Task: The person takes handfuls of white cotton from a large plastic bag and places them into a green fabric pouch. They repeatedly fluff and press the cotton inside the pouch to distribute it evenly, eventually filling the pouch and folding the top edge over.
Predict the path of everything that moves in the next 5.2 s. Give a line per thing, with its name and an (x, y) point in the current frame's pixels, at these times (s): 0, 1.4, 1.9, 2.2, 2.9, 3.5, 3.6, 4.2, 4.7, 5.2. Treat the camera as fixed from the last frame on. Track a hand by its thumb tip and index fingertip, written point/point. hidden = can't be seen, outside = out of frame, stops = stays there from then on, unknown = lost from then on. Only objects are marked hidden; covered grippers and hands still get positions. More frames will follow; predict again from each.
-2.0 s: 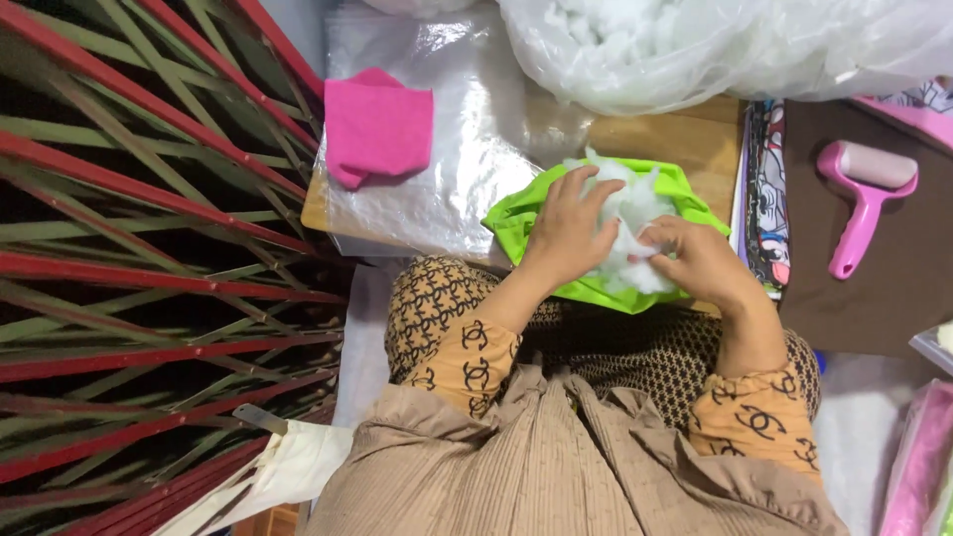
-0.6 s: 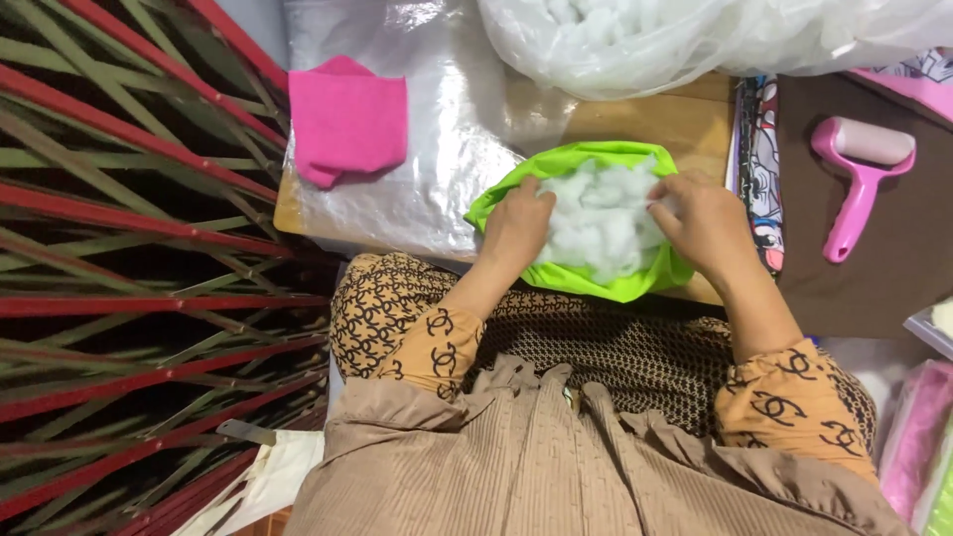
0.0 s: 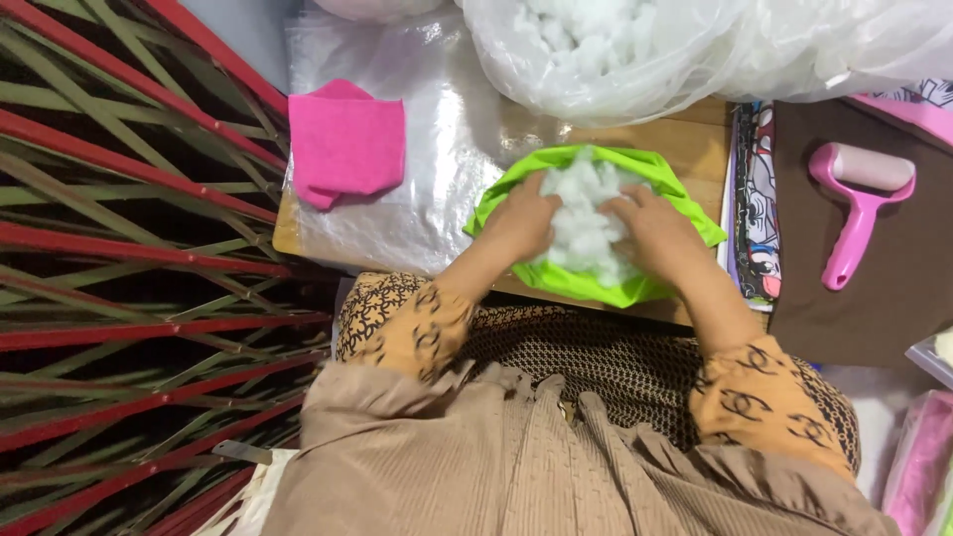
handful of white cotton: (585, 217) (588, 229) (583, 228) (581, 227) (607, 229) (622, 228) (638, 221) (632, 204) (614, 204) (617, 211)
left hand: (551, 233)/(555, 210) (547, 241)/(567, 200) (548, 204)/(548, 198) (544, 229)/(563, 202) (558, 238)/(559, 209) (588, 222)/(611, 196) (599, 223)/(624, 197) (605, 202)/(613, 170) (603, 198)/(601, 184) (580, 194)/(562, 187)
right hand: (620, 245)/(607, 208) (615, 242)/(605, 193) (607, 225)/(597, 198) (611, 228)/(601, 204) (665, 233)/(654, 206) (663, 216)/(650, 158) (682, 204)/(673, 146) (668, 233)/(666, 130) (633, 227)/(639, 174) (675, 225)/(669, 184)

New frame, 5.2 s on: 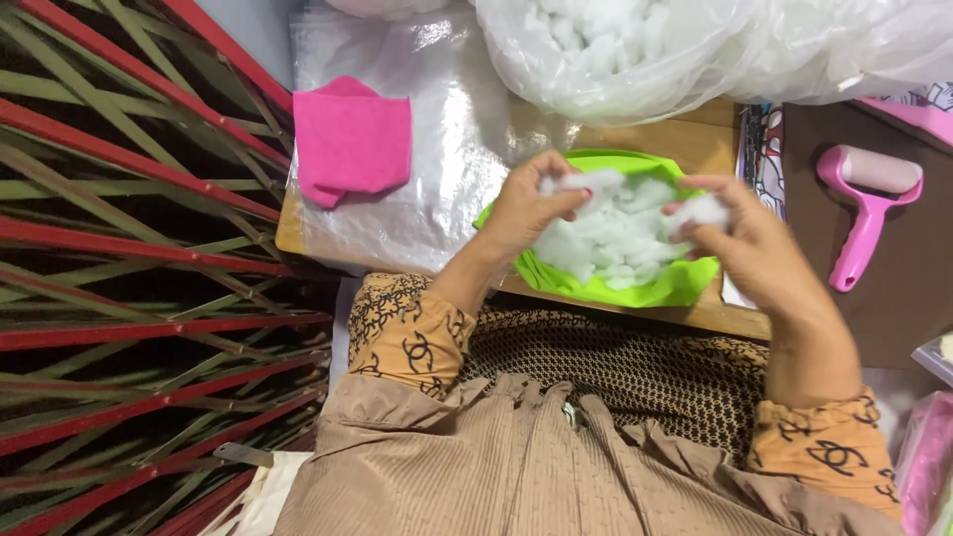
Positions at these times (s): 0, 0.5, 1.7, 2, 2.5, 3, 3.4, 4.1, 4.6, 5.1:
lime green fabric pouch: (608, 228) (608, 228) (625, 204) (625, 215) (623, 212) (611, 218) stops
handful of white cotton: hidden hidden hidden hidden hidden hidden hidden (594, 4) (611, 23) (667, 163)
left hand: (589, 199)/(571, 192) (613, 250)/(607, 221) (498, 156)/(494, 165) (540, 193)/(537, 175) (533, 152)/(542, 156) (605, 237)/(611, 191) (592, 234)/(595, 194) (550, 37)/outside (551, 75)/(576, 29) (590, 172)/(566, 134)
right hand: (684, 231)/(678, 190) (625, 252)/(618, 217) (750, 186)/(763, 138) (718, 197)/(739, 143) (724, 159)/(720, 146) (623, 218)/(630, 168) (622, 223)/(624, 188) (590, 42)/outside (639, 30)/(629, 2) (682, 150)/(696, 114)

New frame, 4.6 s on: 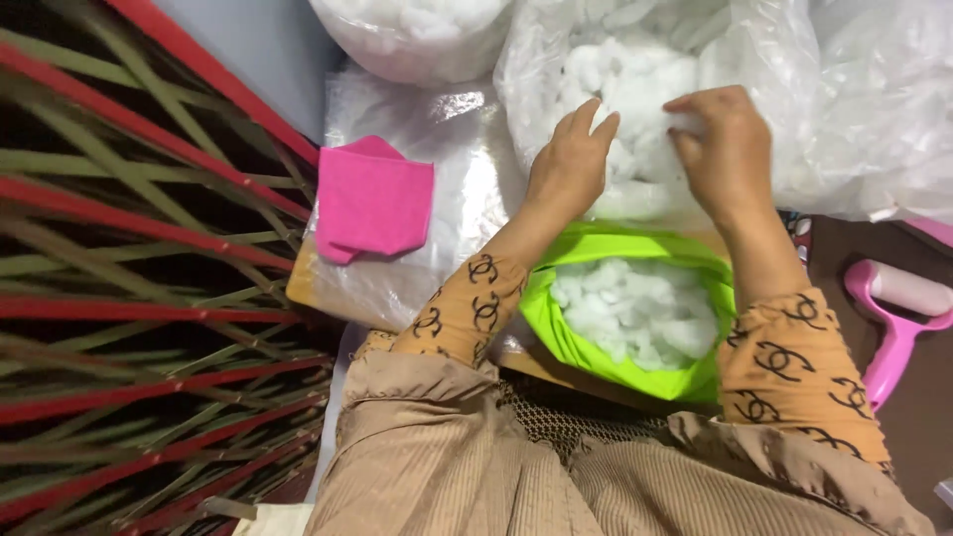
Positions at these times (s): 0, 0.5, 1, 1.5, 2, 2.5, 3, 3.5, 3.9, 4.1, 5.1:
handful of white cotton: (648, 122) (698, 282) (642, 311) (645, 311) (662, 324) (602, 267) (666, 317) (634, 297) (633, 299) (652, 323) (684, 313)
left hand: (582, 159)/(611, 119) (618, 288)/(594, 235) (661, 291)/(660, 261) (652, 319)/(650, 260) (653, 325)/(657, 271) (585, 270)/(588, 228) (648, 326)/(661, 264) (611, 295)/(625, 248) (624, 297)/(614, 242) (658, 299)/(651, 246) (634, 302)/(669, 279)
right hand: (676, 134)/(668, 108) (716, 273)/(732, 238) (662, 313)/(660, 273) (732, 308)/(730, 283) (698, 311)/(703, 303) (768, 291)/(774, 291) (687, 308)/(699, 268) (676, 324)/(683, 284) (683, 344)/(673, 310) (646, 355)/(666, 299) (731, 323)/(736, 304)

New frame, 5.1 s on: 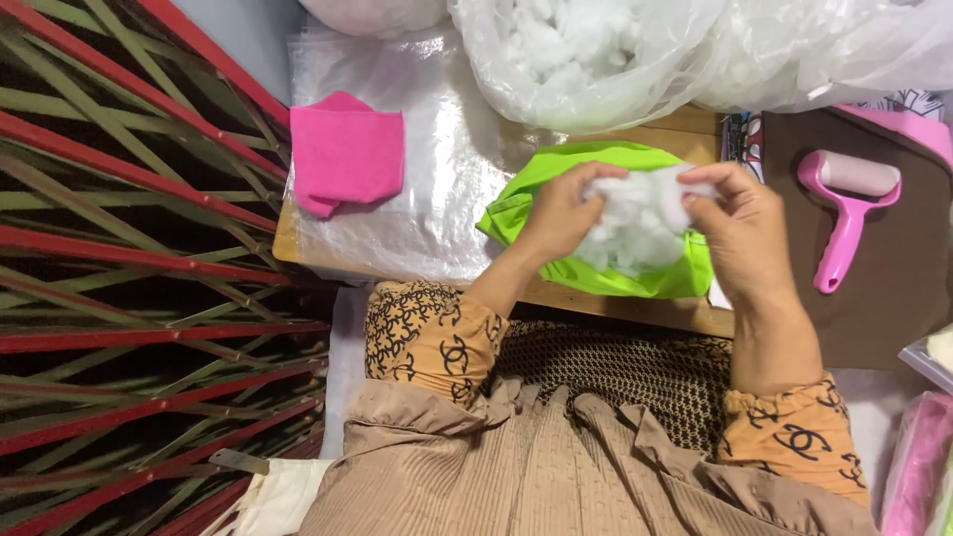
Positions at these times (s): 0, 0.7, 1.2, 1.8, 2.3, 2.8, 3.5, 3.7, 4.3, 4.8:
handful of white cotton: (640, 204) (625, 198) (637, 192) (661, 196) (641, 218) (624, 224) (619, 214) (620, 220) (612, 206) (627, 207)
left hand: (596, 206)/(626, 178) (616, 202)/(618, 194) (591, 187)/(596, 178) (596, 189)/(611, 182) (575, 237)/(600, 204) (591, 242)/(587, 204) (623, 226)/(620, 195) (624, 247)/(621, 194) (584, 209)/(585, 182) (596, 207)/(599, 185)
right hand: (681, 204)/(683, 183) (625, 223)/(637, 197) (712, 209)/(725, 208) (689, 221)/(706, 213) (695, 241)/(687, 221) (670, 239)/(653, 194) (630, 254)/(638, 153) (637, 224)/(645, 163) (661, 234)/(656, 212) (630, 213)/(629, 179)

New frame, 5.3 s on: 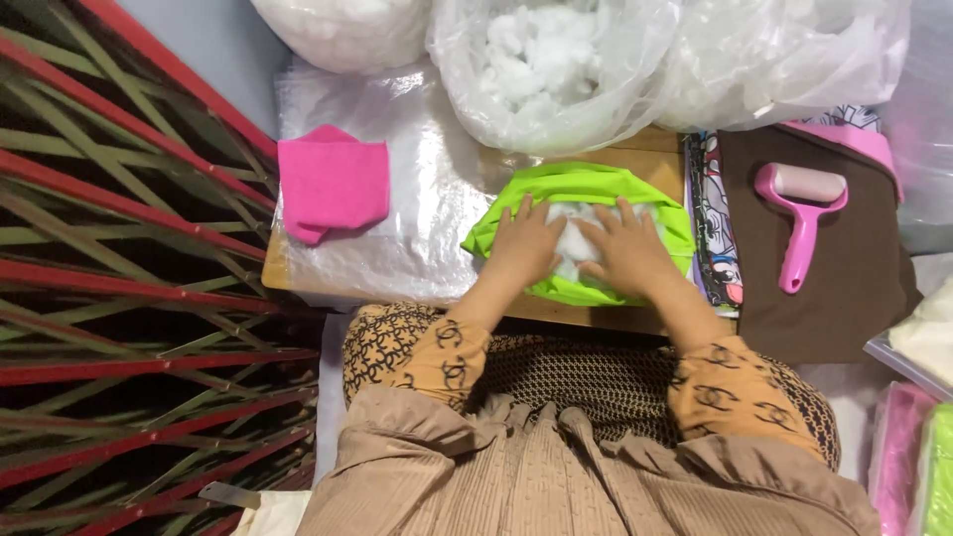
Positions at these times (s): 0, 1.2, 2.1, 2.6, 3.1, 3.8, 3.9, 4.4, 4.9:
lime green fabric pouch: (581, 234) (596, 219) (582, 233) stops
handful of white cotton: hidden hidden hidden hidden (540, 97) (606, 68) (588, 98) (566, 152) (587, 159)
left hand: (560, 258)/(564, 220) (462, 204)/(474, 193) (581, 222)/(580, 195) (565, 162)/(558, 142) (518, 144)/(525, 136) (530, 130)/(521, 86) (536, 140)/(523, 110) (543, 174)/(535, 147) (552, 186)/(547, 161)
right hand: (579, 267)/(577, 225) (726, 188)/(720, 190) (610, 220)/(602, 190) (592, 193)/(588, 163) (553, 140)/(544, 107) (631, 87)/(632, 68) (620, 129)/(621, 110) (615, 192)/(598, 185) (644, 184)/(645, 159)

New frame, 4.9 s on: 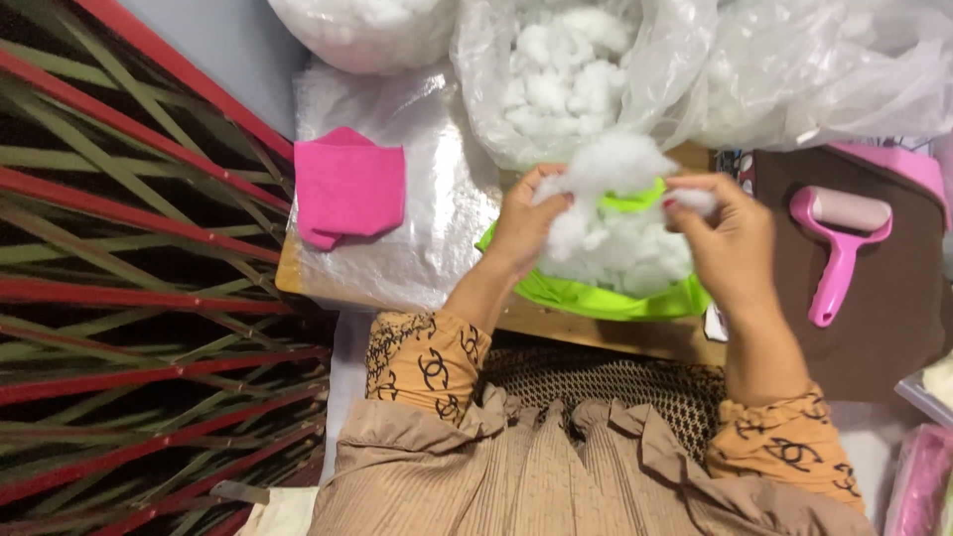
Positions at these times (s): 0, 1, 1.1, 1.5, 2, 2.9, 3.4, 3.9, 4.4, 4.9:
handful of white cotton: (610, 179) (630, 223) (632, 223) (670, 185) (600, 197) (602, 190) (598, 183) (546, 164) (613, 224) (598, 231)
left hand: (572, 204)/(568, 178) (590, 216)/(586, 180) (586, 214)/(577, 173) (583, 195)/(582, 181) (583, 204)/(575, 153) (590, 190)/(609, 191) (607, 223)/(596, 185) (561, 171)/(549, 163) (614, 245)/(606, 217) (590, 199)/(584, 182)
right hand: (670, 208)/(673, 182) (689, 210)/(695, 188) (702, 208)/(709, 185) (735, 201)/(773, 176) (599, 269)/(587, 269) (615, 249)/(610, 267) (617, 249)/(628, 212) (623, 250)/(621, 217) (651, 226)/(669, 187) (711, 204)/(713, 199)

